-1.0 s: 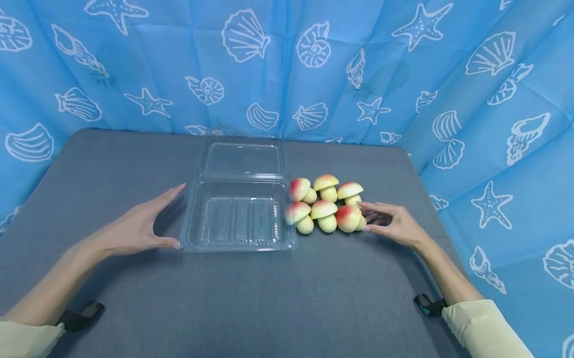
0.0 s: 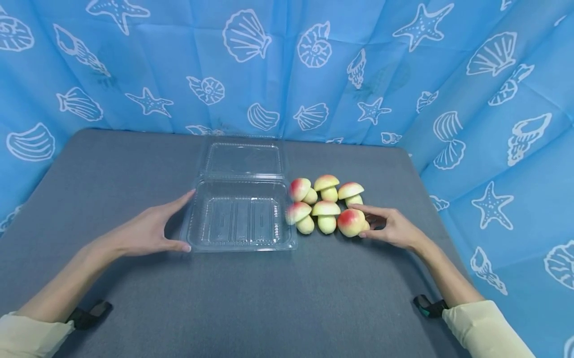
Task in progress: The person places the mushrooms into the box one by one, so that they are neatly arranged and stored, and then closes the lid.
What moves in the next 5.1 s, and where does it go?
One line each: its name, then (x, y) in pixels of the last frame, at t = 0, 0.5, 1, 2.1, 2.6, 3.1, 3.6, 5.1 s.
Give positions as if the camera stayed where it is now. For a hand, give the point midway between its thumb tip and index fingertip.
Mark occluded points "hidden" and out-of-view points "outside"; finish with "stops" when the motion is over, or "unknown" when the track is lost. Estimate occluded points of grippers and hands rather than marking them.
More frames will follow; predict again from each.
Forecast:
yellow and red toy mushroom: (352, 223) (350, 234) (344, 272) (344, 272) (338, 281) (335, 268) (323, 243) (274, 203)
right hand: (361, 221) (361, 220) (360, 226) (352, 256) (345, 271) (340, 260) (327, 238) (277, 197)

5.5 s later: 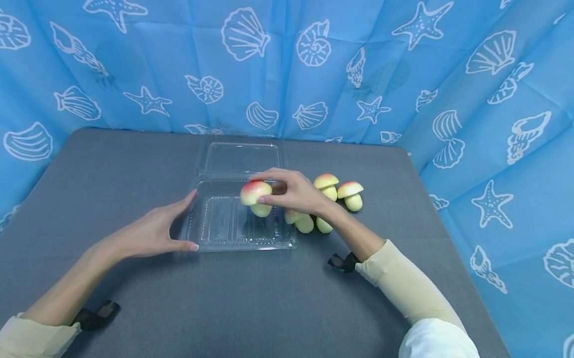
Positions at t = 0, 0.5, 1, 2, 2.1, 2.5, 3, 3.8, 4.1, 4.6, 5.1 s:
yellow and red toy mushroom: (257, 197) (239, 199) (226, 202) (219, 205) stops
right hand: (260, 191) (240, 191) (227, 194) (222, 201) (223, 200) (229, 197) (249, 188) (290, 181) (306, 179) (331, 177) (354, 182)

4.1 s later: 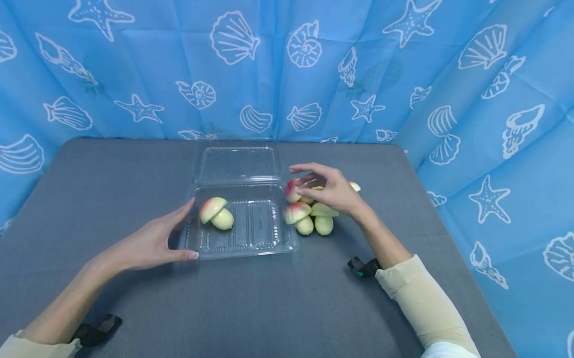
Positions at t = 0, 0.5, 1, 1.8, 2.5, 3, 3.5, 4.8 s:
yellow and red toy mushroom: (355, 187) (355, 187) (355, 187) (355, 187) (345, 195) (347, 193) (350, 184) (310, 184)
right hand: (301, 181) (326, 178) (349, 182) (357, 190) (352, 194) (354, 191) (357, 184) (318, 183)

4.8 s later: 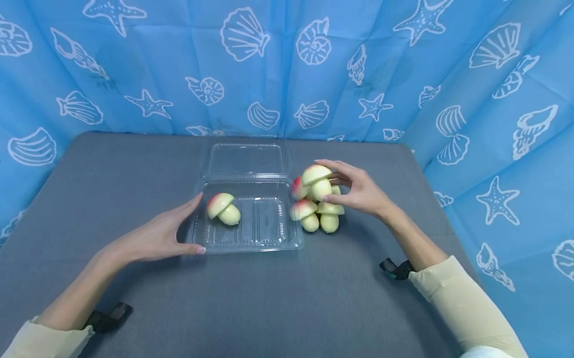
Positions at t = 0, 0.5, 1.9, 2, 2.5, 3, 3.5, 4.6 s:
yellow and red toy mushroom: (318, 181) (294, 190) (255, 199) (254, 200) stops
right hand: (325, 181) (300, 190) (260, 199) (259, 200) (258, 203) (257, 202) (262, 199) (313, 184)

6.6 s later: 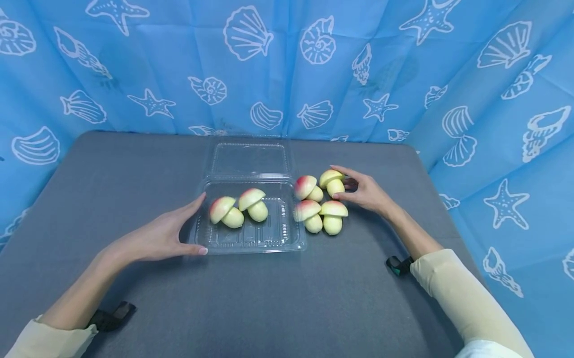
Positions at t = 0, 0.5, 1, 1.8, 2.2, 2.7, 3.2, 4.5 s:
yellow and red toy mushroom: (333, 183) (338, 178) (336, 174) (304, 184) (290, 191) (280, 200) (279, 202) (280, 208)
right hand: (338, 181) (344, 177) (342, 174) (311, 187) (295, 193) (284, 201) (283, 203) (296, 199)

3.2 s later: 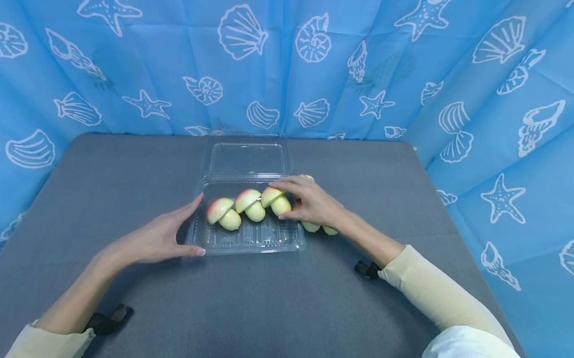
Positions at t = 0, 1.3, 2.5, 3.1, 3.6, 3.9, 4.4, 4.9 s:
yellow and red toy mushroom: (330, 229) (330, 229) (330, 229) (336, 222) (332, 221) (336, 214) (332, 205) (313, 209)
right hand: (280, 203) (294, 198) (336, 206) (333, 214) (330, 216) (333, 208) (332, 202) (313, 204)

